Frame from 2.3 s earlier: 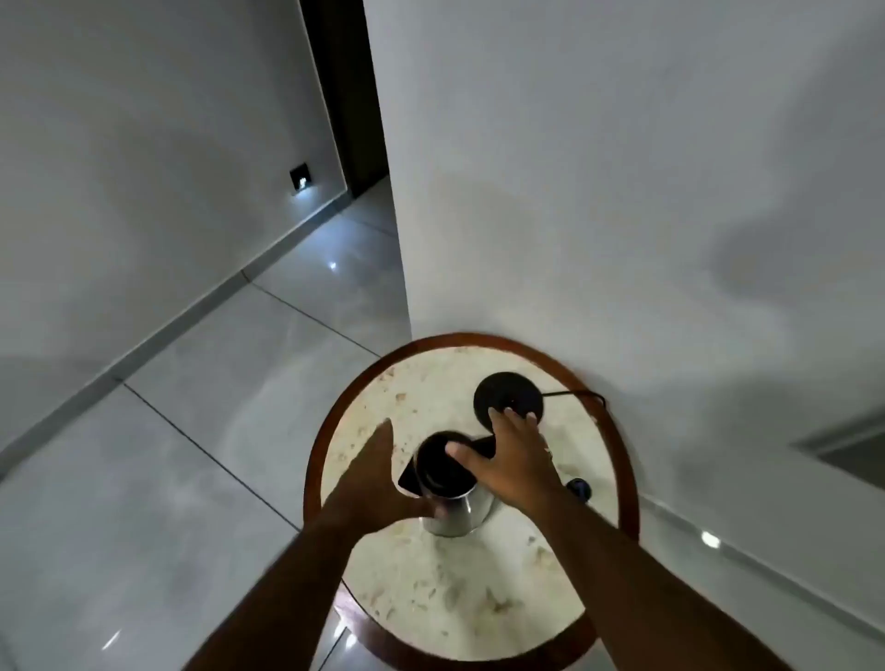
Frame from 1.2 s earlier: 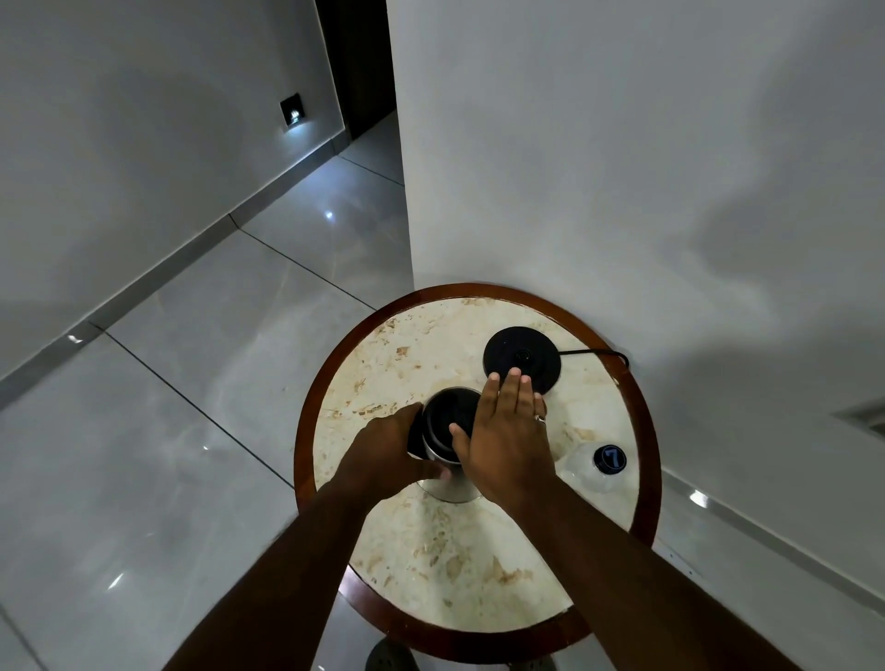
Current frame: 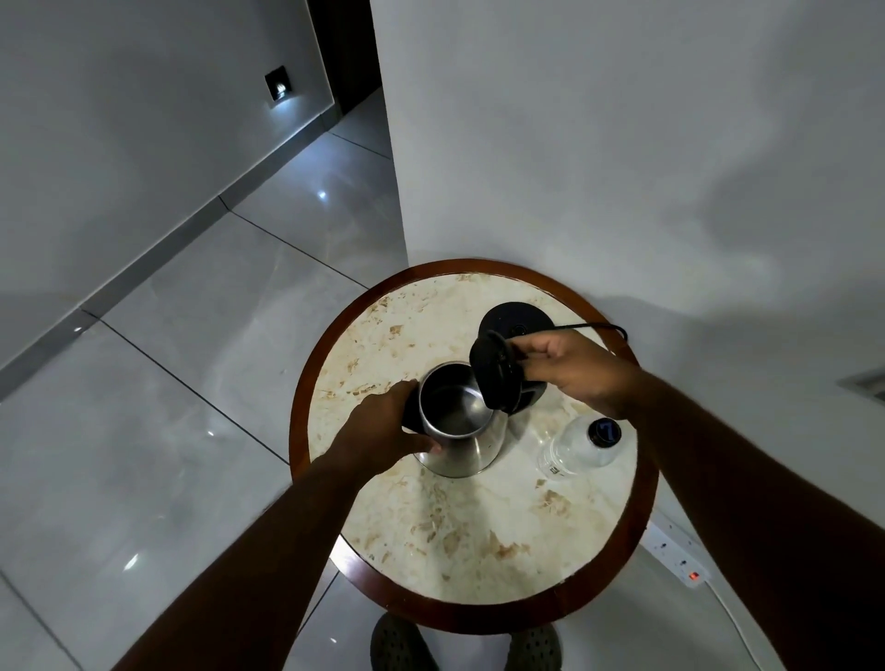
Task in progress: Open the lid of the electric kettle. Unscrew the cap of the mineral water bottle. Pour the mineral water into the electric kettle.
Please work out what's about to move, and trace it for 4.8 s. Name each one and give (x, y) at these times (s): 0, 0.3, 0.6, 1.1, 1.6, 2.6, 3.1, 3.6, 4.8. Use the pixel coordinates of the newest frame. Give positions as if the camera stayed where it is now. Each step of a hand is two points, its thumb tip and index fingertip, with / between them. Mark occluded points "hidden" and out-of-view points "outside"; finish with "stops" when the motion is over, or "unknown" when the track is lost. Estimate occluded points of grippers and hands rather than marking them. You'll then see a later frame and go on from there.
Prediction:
clear plastic water bottle: (579, 444) (579, 444) (572, 455) (547, 475) (541, 485) (552, 480) (542, 478) (503, 479) (535, 517)
dark blue bottle cap: (604, 433) (604, 433) (593, 437) (554, 466) (549, 473) (584, 475) (591, 482) (591, 482) hidden
left hand: (437, 449)/(425, 391) (444, 475)/(398, 437) (535, 499)/(509, 469) (554, 507)/(546, 458) (563, 508)/(567, 464) (561, 519)/(544, 456) (512, 513)/(491, 469) (451, 439)/(407, 367) (440, 442)/(424, 375)
right hand: (511, 373)/(496, 353) (578, 376)/(597, 373) (568, 437)/(587, 421) (540, 465)/(553, 460) (570, 507)/(534, 475) (592, 484)/(584, 479) (516, 535)/(535, 457) (489, 528)/(502, 489) (506, 495)/(505, 508)

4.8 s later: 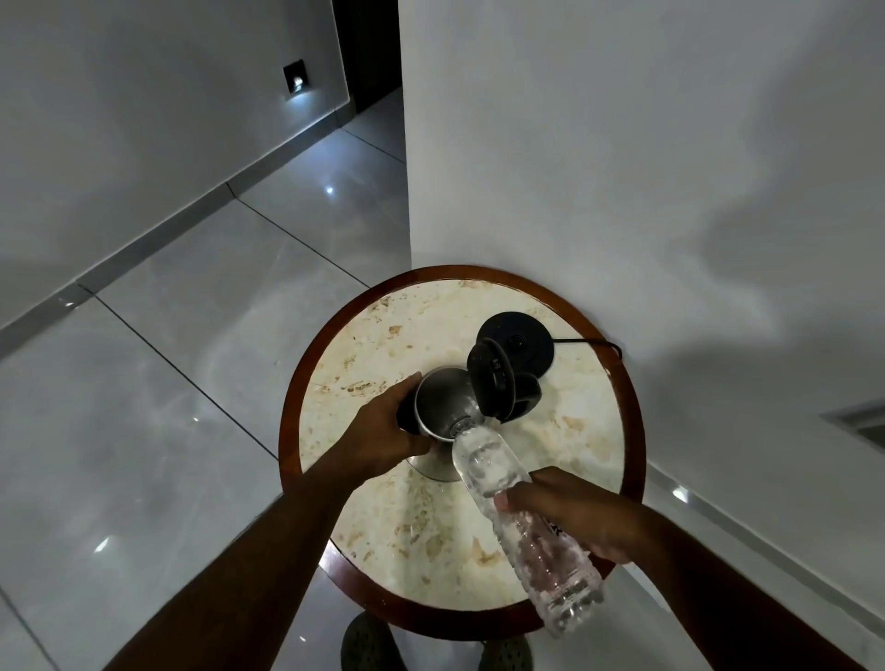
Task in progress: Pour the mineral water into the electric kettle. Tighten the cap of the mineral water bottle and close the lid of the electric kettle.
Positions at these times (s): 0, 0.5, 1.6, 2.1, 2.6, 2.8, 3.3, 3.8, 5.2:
clear plastic water bottle: (523, 523) (520, 526) (509, 474) (549, 475) (547, 471) (549, 475) (559, 482) (565, 488) (565, 488)
dark blue bottle cap: hidden hidden (578, 495) (610, 462) (566, 464) (571, 469) (581, 478) (593, 481) (593, 481)
left hand: (432, 443)/(421, 375) (429, 444)/(420, 376) (534, 508)/(517, 456) (577, 512)/(564, 456) (587, 510)/(577, 449) (580, 511)/(566, 450) (583, 515)/(580, 459) (587, 536)/(571, 447) (457, 459)/(432, 372)
right hand: (495, 500)/(492, 513) (492, 518)/(491, 514) (569, 507)/(574, 467) (597, 471)/(595, 437) (571, 464)/(569, 451) (569, 480)/(549, 438) (585, 492)/(557, 451) (583, 486)/(591, 422) (456, 428)/(481, 356)

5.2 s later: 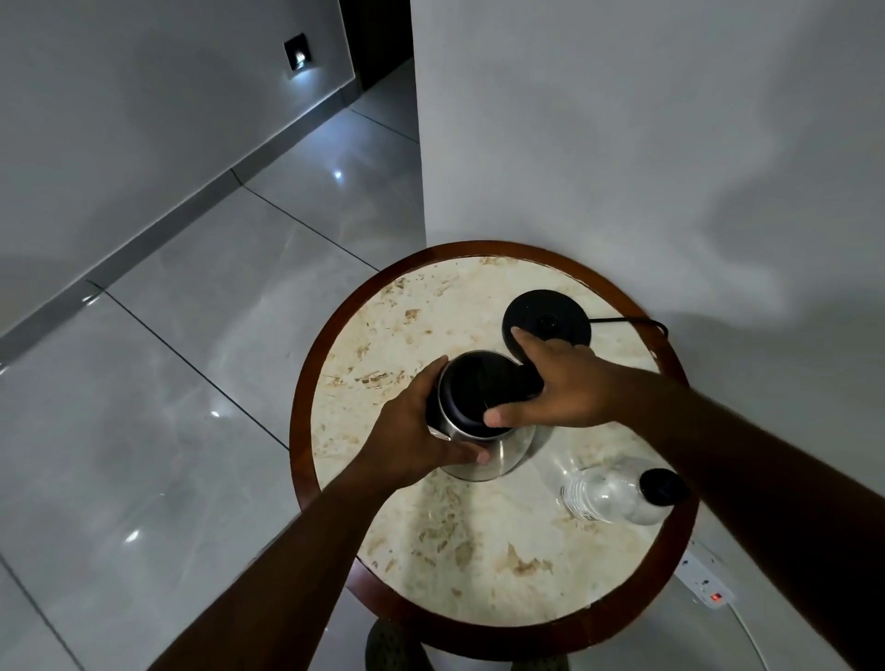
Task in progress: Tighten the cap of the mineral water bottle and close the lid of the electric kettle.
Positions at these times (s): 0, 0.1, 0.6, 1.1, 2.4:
steel electric kettle with black lid: (483, 414) (484, 414) (558, 308) (580, 292) (588, 295)
left hand: (491, 460)/(457, 358) (495, 462)/(468, 355) (577, 338)/(569, 247) (591, 308)/(578, 221) (598, 313)/(558, 225)
right hand: (489, 424)/(512, 339) (533, 429)/(532, 361) (632, 302)/(634, 275) (650, 281)/(650, 258) (649, 299)/(684, 250)

